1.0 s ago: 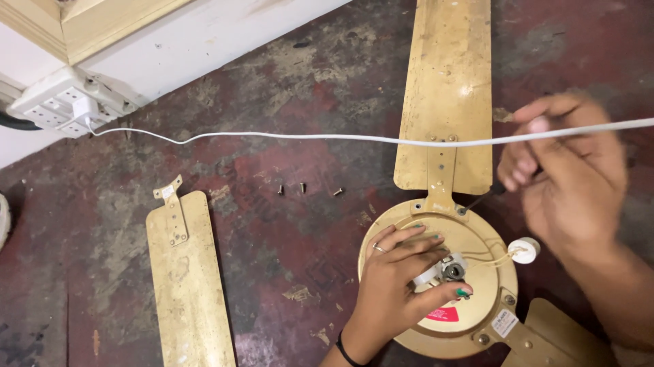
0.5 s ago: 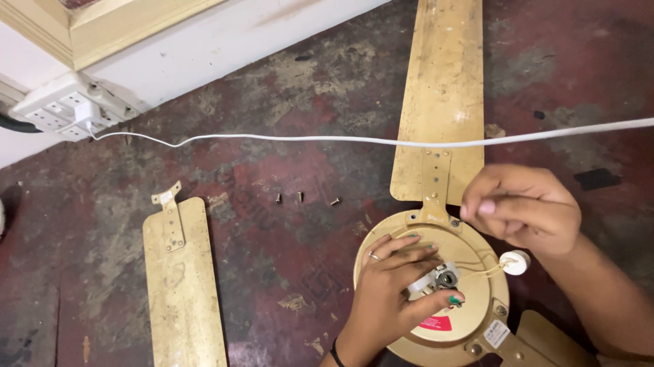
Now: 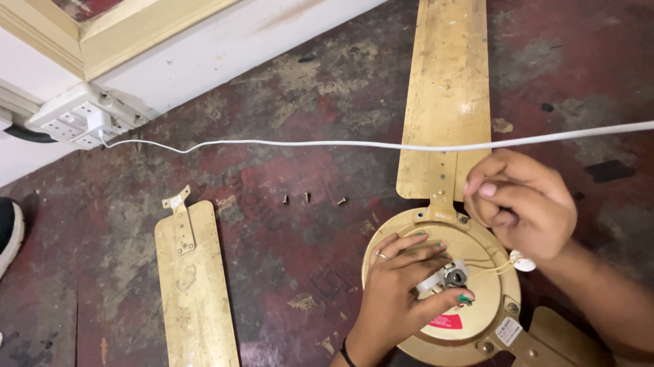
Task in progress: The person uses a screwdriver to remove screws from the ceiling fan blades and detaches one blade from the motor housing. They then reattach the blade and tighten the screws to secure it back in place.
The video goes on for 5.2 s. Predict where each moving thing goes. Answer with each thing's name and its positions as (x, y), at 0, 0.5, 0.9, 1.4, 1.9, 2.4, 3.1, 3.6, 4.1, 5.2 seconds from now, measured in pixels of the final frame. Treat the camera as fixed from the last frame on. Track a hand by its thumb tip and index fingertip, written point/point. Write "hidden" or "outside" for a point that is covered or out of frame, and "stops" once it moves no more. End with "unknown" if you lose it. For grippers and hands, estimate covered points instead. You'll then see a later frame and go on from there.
black-handled screwdriver: (495, 207) (494, 182) (498, 196) (493, 208) (479, 210) (493, 197) (491, 208) (494, 204) (484, 229) (477, 224)
right hand: (496, 188)/(470, 188) (507, 143)/(487, 146) (523, 157)/(498, 167) (511, 194)/(483, 205) (491, 198)/(459, 209) (507, 185)/(487, 212) (503, 196)/(486, 196) (505, 203)/(490, 200) (509, 242)/(507, 254) (476, 241)/(468, 237)

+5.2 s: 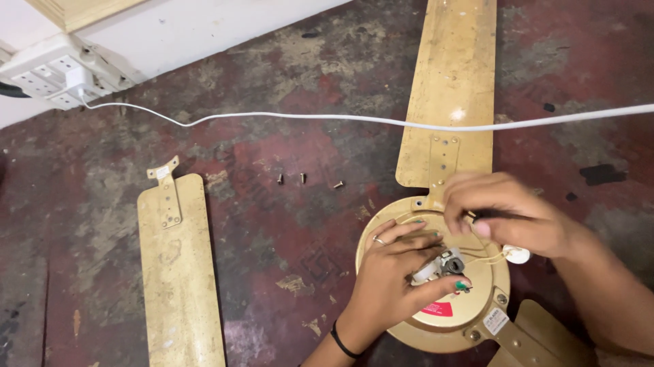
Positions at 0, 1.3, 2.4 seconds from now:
black-handled screwdriver: (480, 214) (511, 219) (510, 189)
right hand: (480, 231)/(468, 227) (547, 230)/(531, 238) (518, 158)/(525, 144)

